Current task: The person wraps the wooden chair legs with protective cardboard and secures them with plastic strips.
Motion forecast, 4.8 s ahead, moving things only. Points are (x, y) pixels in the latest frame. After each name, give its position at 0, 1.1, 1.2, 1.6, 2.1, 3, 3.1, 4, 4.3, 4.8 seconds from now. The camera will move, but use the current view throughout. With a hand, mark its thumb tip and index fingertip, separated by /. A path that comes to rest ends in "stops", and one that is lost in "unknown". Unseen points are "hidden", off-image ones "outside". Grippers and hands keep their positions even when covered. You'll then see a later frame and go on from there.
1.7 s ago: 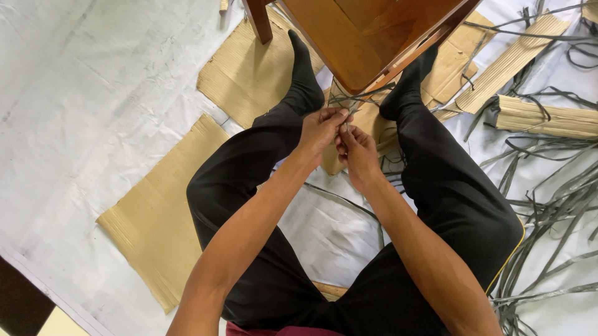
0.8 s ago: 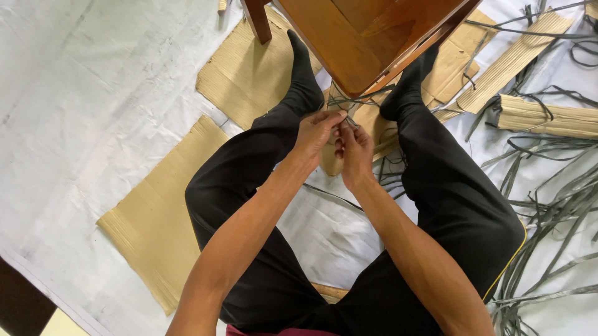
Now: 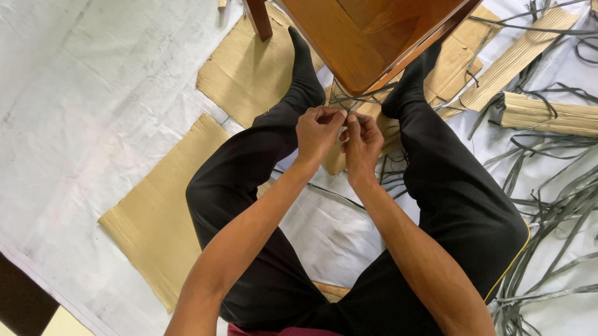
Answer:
dark grey plastic strip: hidden (365, 161) (365, 161) (367, 168) (360, 163) (370, 101) (369, 102) (346, 138) (334, 133) (330, 128)
left hand: (343, 112)/(341, 114) (342, 113)/(335, 107) (334, 120)/(328, 111) (307, 180)/(305, 172) (311, 178)/(311, 170) (325, 95)/(333, 78) (325, 88)/(332, 66) (324, 141)/(323, 138) (330, 149)/(329, 144) (325, 127)/(328, 122)
right hand: (352, 116)/(346, 116) (386, 117)/(380, 117) (397, 126)/(394, 128) (366, 187)/(370, 181) (366, 158)/(368, 160) (363, 89)/(360, 88) (366, 82)/(363, 80) (354, 137)/(347, 125) (345, 131)/(343, 122) (340, 139)/(333, 128)

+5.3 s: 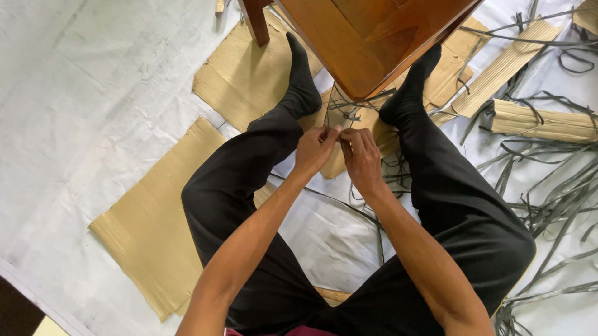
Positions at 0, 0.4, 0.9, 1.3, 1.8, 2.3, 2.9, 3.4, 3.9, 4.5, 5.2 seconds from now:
dark grey plastic strip: (336, 133) (344, 130) (334, 122) (339, 126) (339, 126) (342, 131) (340, 136) (343, 140) (347, 134) (345, 133) (344, 121)
left hand: (337, 130)/(333, 139) (319, 125)/(322, 130) (313, 120)/(317, 123) (318, 117)/(320, 124) (324, 120)/(323, 121) (336, 128)/(332, 131) (337, 130)/(338, 134) (336, 131)/(333, 130) (336, 133)/(332, 130) (332, 131)/(330, 130) (307, 179)/(304, 172)
right hand: (342, 141)/(342, 135) (365, 131)/(363, 135) (376, 121)/(387, 117) (346, 130)/(355, 129) (349, 130)/(349, 133) (350, 134)/(345, 137) (340, 140)/(337, 143) (340, 143)/(337, 145) (346, 137)/(342, 140) (348, 130)/(342, 138) (360, 174)/(366, 173)

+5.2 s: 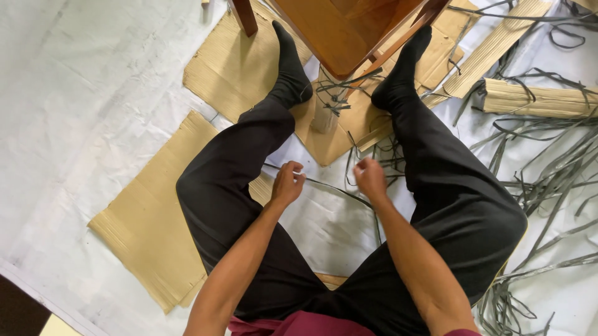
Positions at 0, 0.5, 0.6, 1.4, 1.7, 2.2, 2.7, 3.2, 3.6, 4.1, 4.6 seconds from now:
dark grey plastic strip: (349, 168) (345, 177) (346, 176) (354, 91) (354, 85) (342, 120) (336, 142) (292, 164) (262, 164) (271, 156) (295, 145)
left hand: (303, 174)/(300, 167) (308, 176)/(305, 170) (308, 176)/(305, 170) (315, 101)/(323, 78) (315, 101)/(317, 101) (309, 138)/(307, 136) (311, 142)/(310, 140) (310, 155)/(311, 151) (319, 157)/(319, 156) (332, 151)/(328, 152) (321, 137)/(323, 132)
right hand: (357, 166)/(362, 165) (348, 188)/(356, 182) (349, 191)/(356, 186) (356, 95)/(354, 91) (352, 103)/(353, 100) (355, 142)/(356, 136) (351, 145)/(348, 135) (333, 140)/(331, 133) (331, 138)/(327, 131) (333, 145)/(325, 134) (329, 142)/(328, 139)

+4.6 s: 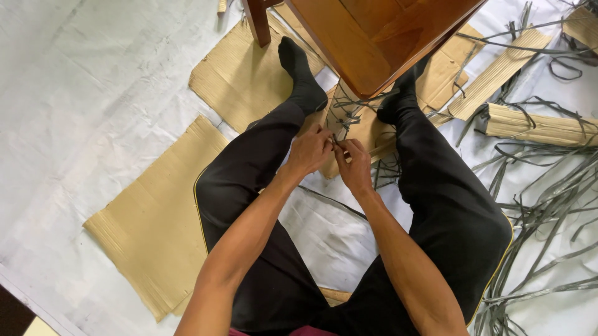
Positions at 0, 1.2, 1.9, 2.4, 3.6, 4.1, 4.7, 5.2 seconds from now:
left hand: (330, 141)/(331, 137) (315, 123)/(315, 127) (312, 123)/(315, 128) (324, 126)/(322, 127) (336, 142)/(333, 140) (337, 141)/(331, 139) (337, 142)/(335, 139) (329, 137)/(326, 135)
right hand: (336, 147)/(336, 144) (369, 140)/(369, 143) (348, 138)/(348, 141) (353, 139)/(347, 145) (340, 150)/(336, 153) (343, 145)/(339, 145) stops

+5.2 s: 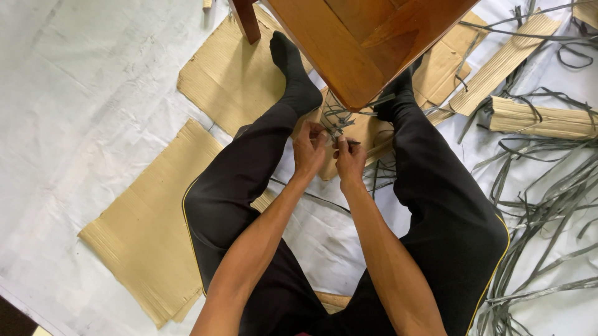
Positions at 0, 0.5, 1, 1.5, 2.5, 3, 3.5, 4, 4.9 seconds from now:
dark grey plastic strip: (336, 135) (336, 134) (344, 117) stops
thin grey plastic strip: hidden hidden (362, 166) (362, 161) (337, 171) (341, 173) (336, 187) (342, 197) (329, 190)
left hand: (324, 132)/(322, 130) (321, 131)/(318, 129) (308, 170)/(303, 165) (316, 179)/(313, 174) (320, 171)/(321, 171) (328, 182)/(328, 177) (326, 186)/(326, 186) (325, 201)/(322, 199) (331, 179)/(333, 172)
right hand: (342, 136)/(335, 143) (353, 139)/(348, 141) (379, 169)/(377, 168) (365, 169)/(365, 165) (309, 205)/(308, 193) (308, 211)/(308, 204) (352, 177)/(349, 173) (364, 175)/(355, 174) (328, 195)/(326, 191)

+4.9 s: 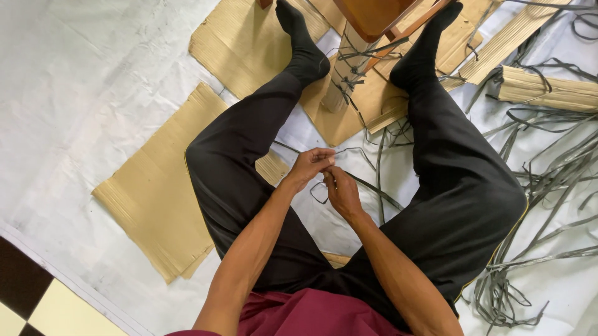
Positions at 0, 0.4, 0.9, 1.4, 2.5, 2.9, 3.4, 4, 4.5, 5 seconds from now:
thin grey plastic strip: (329, 171) (329, 171) (335, 174) (335, 170) (331, 122) (329, 106) (326, 97) (321, 105) (325, 132) (320, 129)
left hand: (331, 159)/(334, 153) (327, 153)/(329, 149) (335, 161)/(334, 155) (337, 157)/(338, 157) (324, 104)/(330, 95) (317, 107)/(314, 103) (313, 98)/(311, 99) (299, 117)/(301, 113) (306, 130)/(305, 134) (308, 134)/(306, 137)
right hand: (328, 173)/(326, 170) (346, 159)/(347, 151) (343, 160)/(341, 163) (332, 163)/(332, 166) (345, 123)/(349, 109) (355, 109)/(353, 112) (355, 109)/(354, 113) (361, 124)/(359, 131) (318, 145)/(319, 146) (328, 140)/(326, 132)

